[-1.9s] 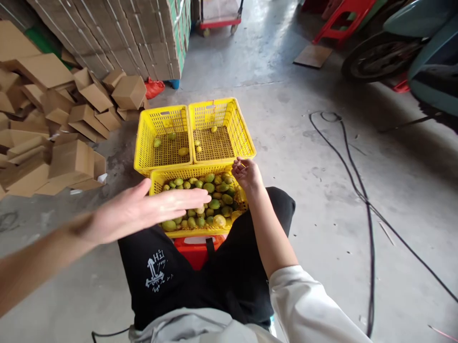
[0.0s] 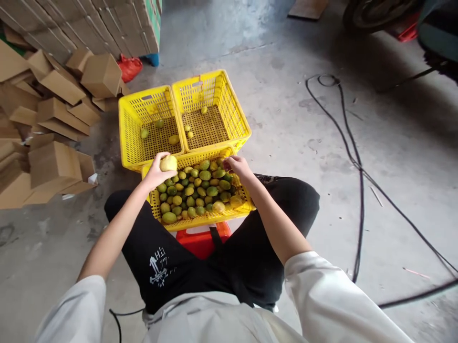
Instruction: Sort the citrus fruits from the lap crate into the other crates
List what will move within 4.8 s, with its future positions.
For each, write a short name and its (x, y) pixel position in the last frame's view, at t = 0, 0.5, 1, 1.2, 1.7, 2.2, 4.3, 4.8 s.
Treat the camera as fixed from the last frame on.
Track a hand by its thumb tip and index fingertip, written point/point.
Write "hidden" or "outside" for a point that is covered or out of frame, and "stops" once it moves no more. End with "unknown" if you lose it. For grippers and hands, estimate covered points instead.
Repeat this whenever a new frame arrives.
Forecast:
large yellow citrus fruit: (169, 164) (167, 164) (165, 164) (164, 164) (167, 161) hidden (175, 187) (178, 187)
dark green citrus fruit: hidden hidden hidden hidden hidden (186, 175) (202, 177) (202, 178)
right hand: (224, 160)/(222, 165) (213, 195)/(213, 197) (209, 193)/(205, 186) (208, 193)/(204, 186) (205, 197)/(203, 190) (181, 181)/(183, 174) (197, 165)/(200, 169) (199, 165)/(200, 172)

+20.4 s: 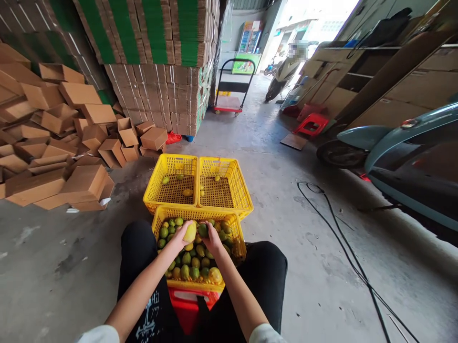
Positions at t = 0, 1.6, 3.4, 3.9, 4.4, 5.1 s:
large yellow citrus fruit: (190, 231) (172, 240) (176, 244) (176, 241) (177, 239) (182, 241)
left hand: (192, 221)/(192, 224) (174, 226)/(175, 233) (174, 230)/(178, 234) (173, 228)/(179, 233) (175, 224)/(180, 231) (180, 228)/(184, 232)

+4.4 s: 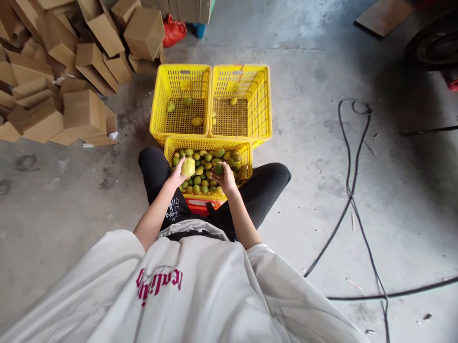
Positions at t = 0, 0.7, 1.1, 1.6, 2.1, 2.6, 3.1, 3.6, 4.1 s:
left hand: (185, 155)/(191, 161) (190, 159)/(195, 162) (196, 161)/(196, 163) (193, 161)/(198, 164) (199, 164)/(199, 166) (196, 160)/(199, 168) (194, 162)/(195, 164) (199, 163)/(197, 166) (195, 159)/(200, 169)
right hand: (222, 161)/(219, 165) (218, 165)/(214, 169) (217, 167)/(216, 164) (215, 168)/(216, 164) (216, 168)/(214, 166) (217, 166)/(214, 168) (218, 167)/(212, 171) (215, 166)/(214, 169) (219, 167)/(216, 167)

